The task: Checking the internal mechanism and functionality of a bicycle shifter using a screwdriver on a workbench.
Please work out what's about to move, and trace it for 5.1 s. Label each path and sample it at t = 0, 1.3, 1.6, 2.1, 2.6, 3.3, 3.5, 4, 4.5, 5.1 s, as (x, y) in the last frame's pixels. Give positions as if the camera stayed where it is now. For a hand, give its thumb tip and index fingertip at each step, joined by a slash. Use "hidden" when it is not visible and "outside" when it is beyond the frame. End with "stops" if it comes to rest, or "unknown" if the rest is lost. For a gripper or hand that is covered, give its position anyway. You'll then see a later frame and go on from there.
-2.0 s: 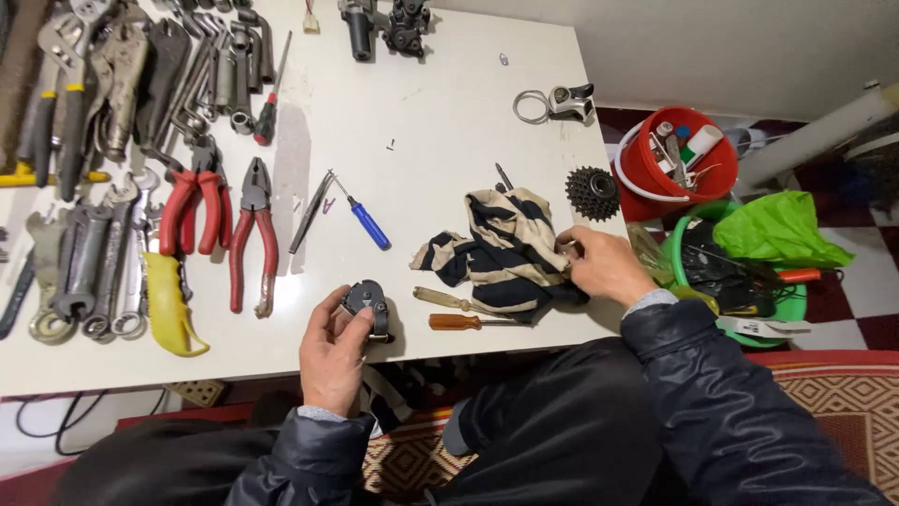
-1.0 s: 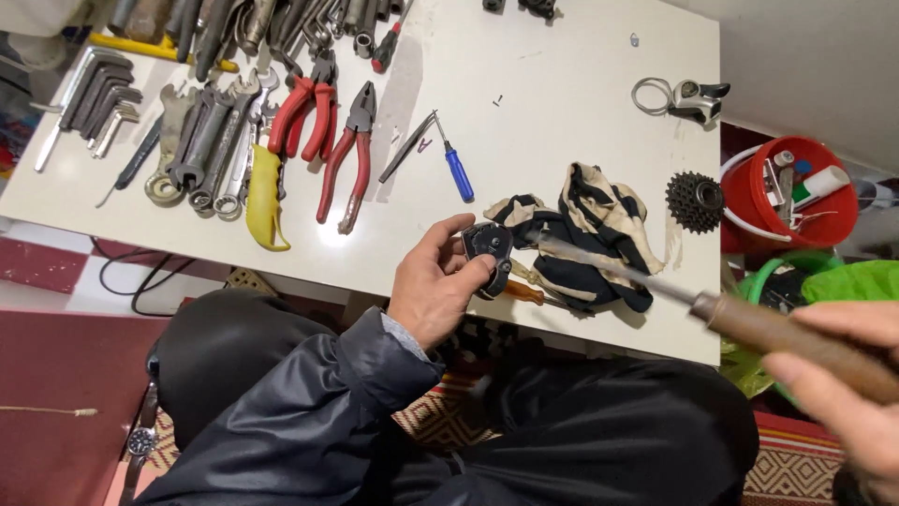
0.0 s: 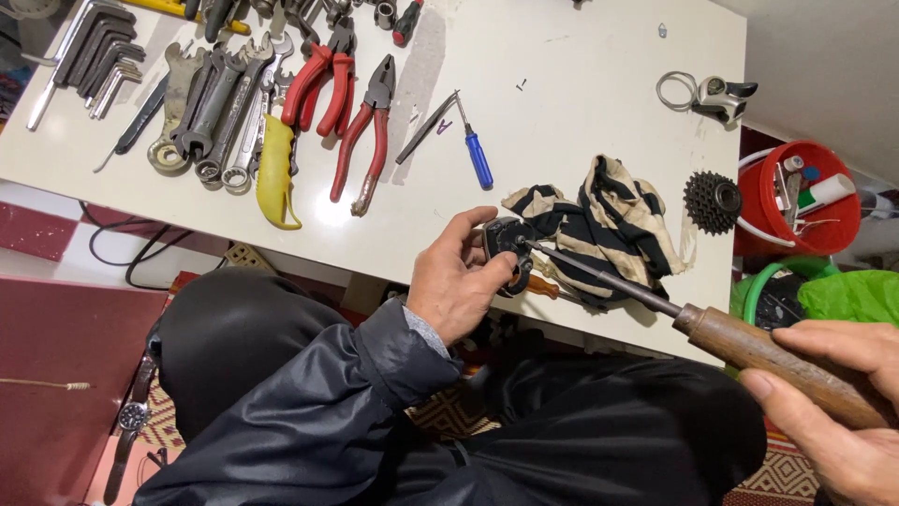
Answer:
black bicycle shifter: (507, 250) (503, 259) (497, 261) stops
large wooden-handled screwdriver: (697, 323) (676, 343) (649, 353) (657, 335) (663, 326) (660, 324) (660, 318) (661, 320) (671, 316) (675, 320)
left hand: (509, 257)/(496, 214) (512, 259)/(493, 218) (508, 259)/(488, 221) (501, 261)/(483, 226) (502, 261)/(482, 224) (499, 261)/(480, 226) stops
right hand: (750, 376)/(787, 335) (716, 406)/(755, 371) (700, 418)/(703, 397) (693, 391)/(739, 342) (708, 385)/(761, 342) (722, 384)/(763, 336) (712, 387)/(761, 321) (742, 349)/(756, 321) (763, 343)/(765, 322) (771, 341)/(770, 321)

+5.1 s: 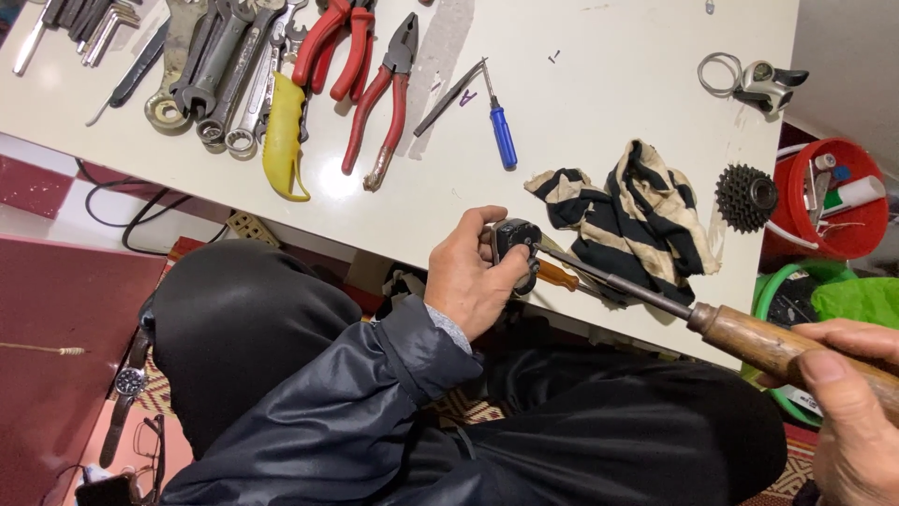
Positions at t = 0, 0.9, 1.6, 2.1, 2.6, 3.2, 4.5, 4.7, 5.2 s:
large wooden-handled screwdriver: (709, 322) (685, 318) (678, 324) (676, 327) (666, 330) (658, 341) (657, 348) (658, 342) (662, 349)
right hand: (819, 353)/(815, 330) (776, 346)/(801, 336) (720, 372)/(746, 335) (726, 364)/(734, 345) (697, 375)/(708, 351) (669, 399)/(698, 350) (674, 396)/(685, 354) (674, 379)/(697, 337) (683, 398)/(695, 350)

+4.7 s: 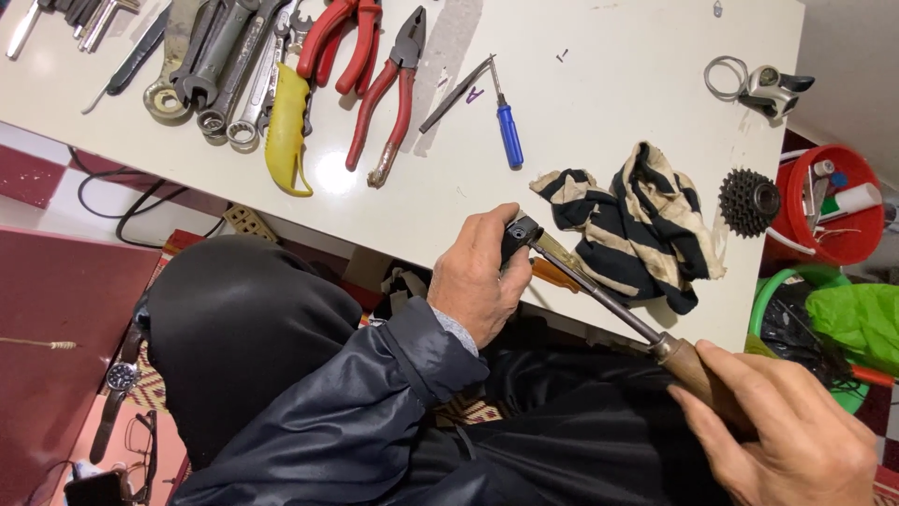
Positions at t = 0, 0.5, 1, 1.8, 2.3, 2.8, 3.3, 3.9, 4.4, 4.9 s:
black bicycle shifter: (520, 236) (519, 236) (525, 247) (554, 261) (567, 266) (568, 279) (563, 289) (564, 291) (545, 289) (506, 264)
large wooden-handled screwdriver: (663, 346) (665, 353) (687, 230) (643, 215) stops
left hand: (523, 252)/(512, 210) (526, 251)/(515, 209) (522, 228)/(529, 206) (533, 250)/(559, 215) (562, 288)/(564, 224) (574, 309)/(577, 239) (570, 292)/(575, 240) (565, 294)/(564, 248) (551, 286)/(526, 248) (509, 247)/(496, 231)
right hand: (677, 384)/(702, 342) (685, 402)/(697, 355) (693, 269)/(712, 232) (560, 305)/(594, 229) (577, 300)/(591, 233) (593, 286)/(566, 263) (600, 275)/(560, 257) (596, 271)/(559, 251) (597, 262)/(572, 239) (609, 95)/(610, 92)

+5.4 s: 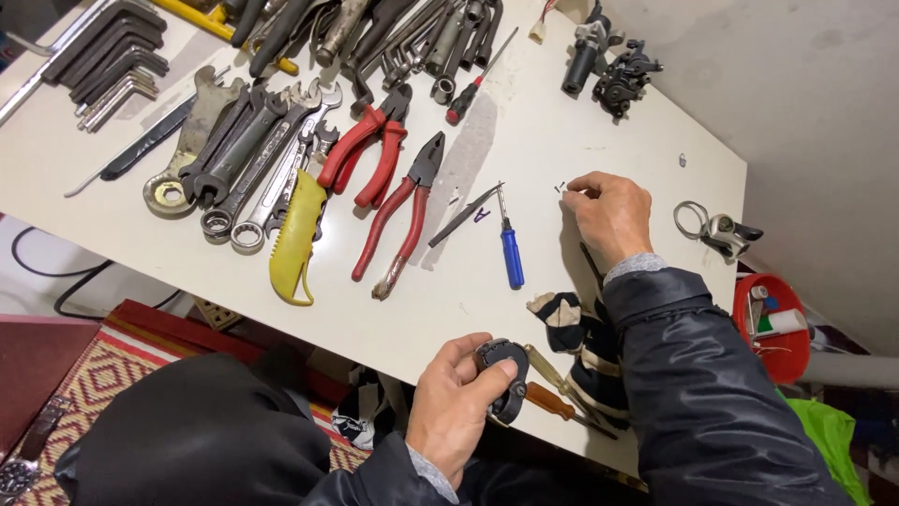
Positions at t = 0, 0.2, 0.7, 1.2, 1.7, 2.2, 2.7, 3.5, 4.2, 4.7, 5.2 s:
tiny dark screw: (558, 190) (556, 191) (541, 228) (517, 282) hidden hidden hidden hidden hidden hidden hidden
left hand: (510, 361)/(493, 337) (511, 361)/(495, 336) (508, 362)/(491, 335) (504, 362)/(487, 327) (515, 377)/(497, 337) (512, 380)/(492, 339) (511, 378)/(485, 331) (509, 378)/(485, 334) (506, 377)/(484, 335) (509, 372)/(490, 336) (491, 358)/(475, 323)
right hand: (572, 195)/(567, 195) (561, 191)/(559, 190) (561, 193)/(558, 202) (531, 288)/(528, 291) (521, 360)/(515, 359) (515, 357)/(514, 354) (517, 359)/(515, 361) (516, 357)/(517, 364) (505, 360)/(513, 369) (594, 212)/(588, 212) (567, 183)/(579, 190)

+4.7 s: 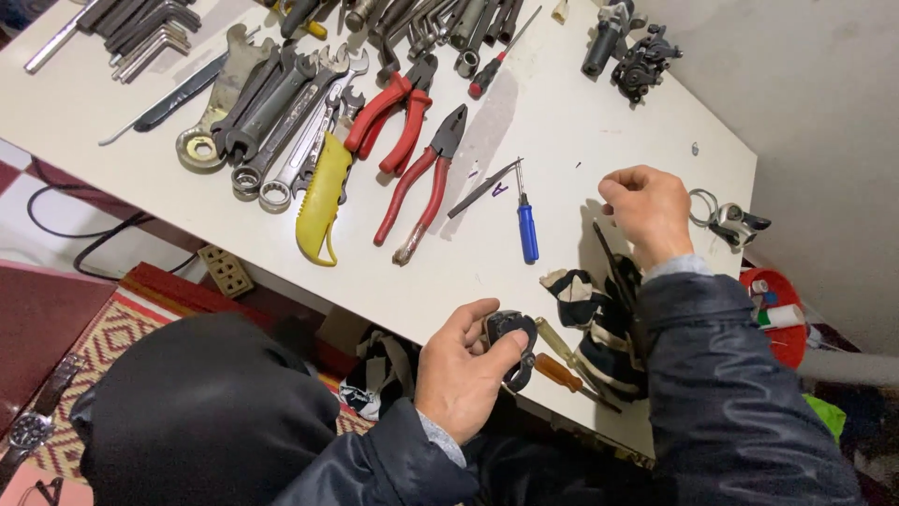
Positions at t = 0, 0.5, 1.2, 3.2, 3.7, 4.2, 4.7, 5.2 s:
black bicycle shifter: (511, 344) (499, 332) (494, 320) (535, 340) (532, 338) (543, 337) (531, 338) (531, 335)
left hand: (522, 334)/(502, 303) (505, 320)/(488, 290) (497, 309)/(483, 280) (538, 319)/(548, 314) (540, 327)/(550, 324) (540, 329)/(560, 308) (523, 339)/(526, 290) (524, 341)/(526, 289)
right hand: (606, 189)/(601, 189) (580, 163)/(592, 169) (589, 197)/(586, 188) unknown

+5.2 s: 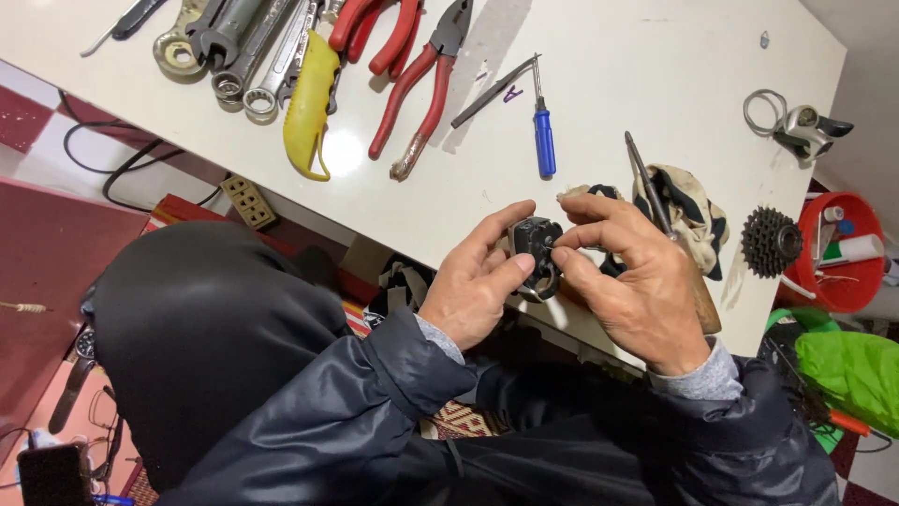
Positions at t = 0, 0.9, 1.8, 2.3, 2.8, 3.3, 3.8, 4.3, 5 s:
black bicycle shifter: (537, 253) (538, 254) (539, 254) (539, 253) (535, 249) (535, 246) (505, 238) (513, 247) (516, 247)
small pale yellow-handled screwdriver: (584, 274) (584, 274) (584, 274) (584, 274) (584, 274) (584, 274) (584, 274) (582, 268) (571, 242)
left hand: (528, 258)/(533, 205) (522, 251)/(530, 207) (525, 250)/(534, 208) (524, 253)/(535, 212) (525, 254)/(531, 212) (521, 254)/(525, 214) (485, 224)/(480, 192) (514, 240)/(497, 200) (520, 259)/(504, 204)
right hand: (563, 250)/(559, 251) (551, 263)/(550, 263) (552, 265)/(550, 265) (550, 263)/(552, 258) (548, 255)/(554, 253) (541, 250)/(550, 261) (629, 236)/(625, 227) (597, 271)/(595, 254) (575, 257)/(575, 221)

